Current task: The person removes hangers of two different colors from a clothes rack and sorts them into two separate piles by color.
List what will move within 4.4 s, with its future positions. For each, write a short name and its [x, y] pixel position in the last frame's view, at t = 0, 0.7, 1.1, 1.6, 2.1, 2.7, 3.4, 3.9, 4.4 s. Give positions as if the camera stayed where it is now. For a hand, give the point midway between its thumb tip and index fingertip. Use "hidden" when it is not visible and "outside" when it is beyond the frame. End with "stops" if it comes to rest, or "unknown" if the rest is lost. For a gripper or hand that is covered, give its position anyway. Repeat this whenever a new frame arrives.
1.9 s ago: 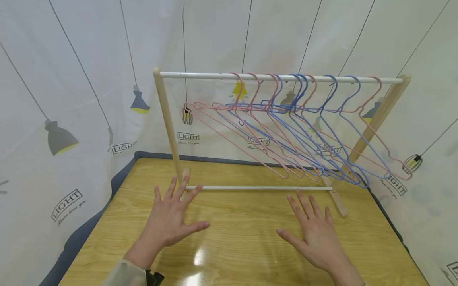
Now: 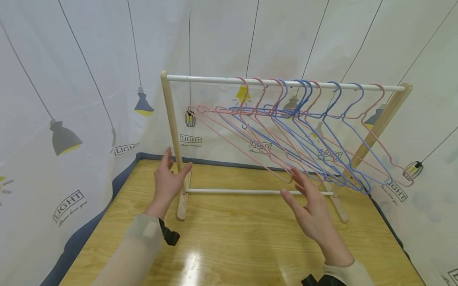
pink wire hanger: [242, 133] [242, 133] [241, 132] [240, 133] [240, 134] [239, 128] [250, 123] [265, 135] [270, 163]
right hand: [285, 176] [277, 169] [274, 168] [277, 165] [282, 162] [289, 157] [303, 157] [319, 169] [332, 194]

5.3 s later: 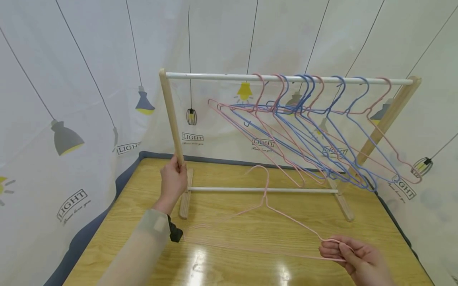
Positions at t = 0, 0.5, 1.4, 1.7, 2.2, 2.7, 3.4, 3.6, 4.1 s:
pink wire hanger: [263, 227] [251, 252] [241, 266] stops
right hand: [329, 237] [311, 254] [299, 253] [300, 247] [306, 220] [308, 192] [292, 170] [289, 168] [287, 165]

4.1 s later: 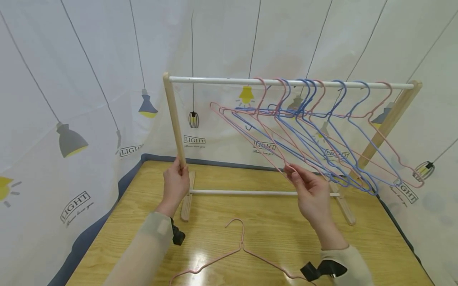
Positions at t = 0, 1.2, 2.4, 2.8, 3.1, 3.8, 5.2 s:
pink wire hanger: [258, 133] [262, 130] [270, 189] [265, 215] [262, 234] [250, 260] [243, 267]
right hand: [288, 167] [304, 162] [326, 210] [325, 228] [326, 243] [306, 261] [311, 228]

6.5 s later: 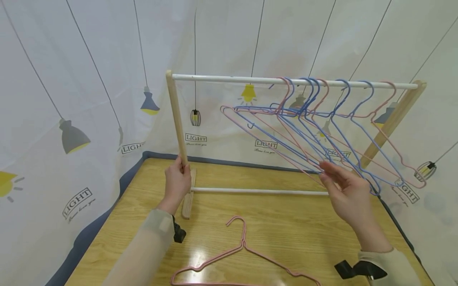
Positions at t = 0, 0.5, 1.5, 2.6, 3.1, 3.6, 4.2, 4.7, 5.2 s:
pink wire hanger: [278, 134] [275, 135] [272, 131] [285, 150] [276, 188] [261, 231] [250, 259] [246, 263] [245, 264]
right hand: [316, 168] [309, 169] [316, 160] [345, 185] [337, 211] [326, 239] [309, 257] [301, 263] [304, 252]

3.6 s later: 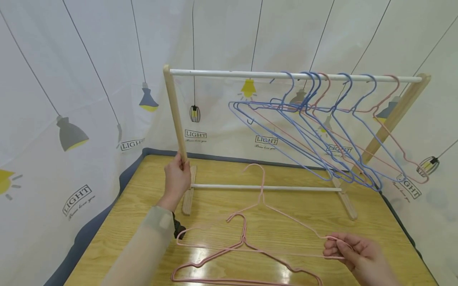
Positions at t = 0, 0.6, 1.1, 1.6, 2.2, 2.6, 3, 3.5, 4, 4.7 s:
pink wire hanger: [261, 228] [250, 256] [246, 260] stops
light blue wire hanger: [283, 131] [283, 131] [283, 131] [283, 131] [283, 131] [283, 131] [283, 131] [281, 131] [272, 135] [280, 126]
right hand: [326, 236] [309, 254] [301, 259] [304, 249] [318, 218] [333, 190] [317, 176] [312, 169] [312, 165] [333, 159]

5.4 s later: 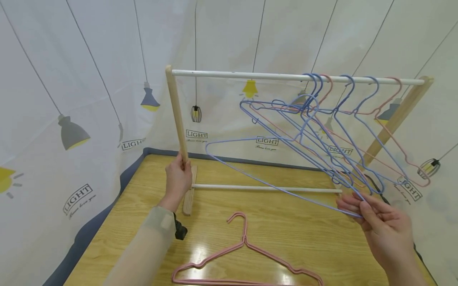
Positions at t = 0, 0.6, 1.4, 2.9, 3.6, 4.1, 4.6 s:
light blue wire hanger: [292, 165] [293, 191] [297, 218] [315, 238] stops
right hand: [351, 194] [349, 214] [354, 235] [375, 233] [366, 201] [349, 177] [338, 172]

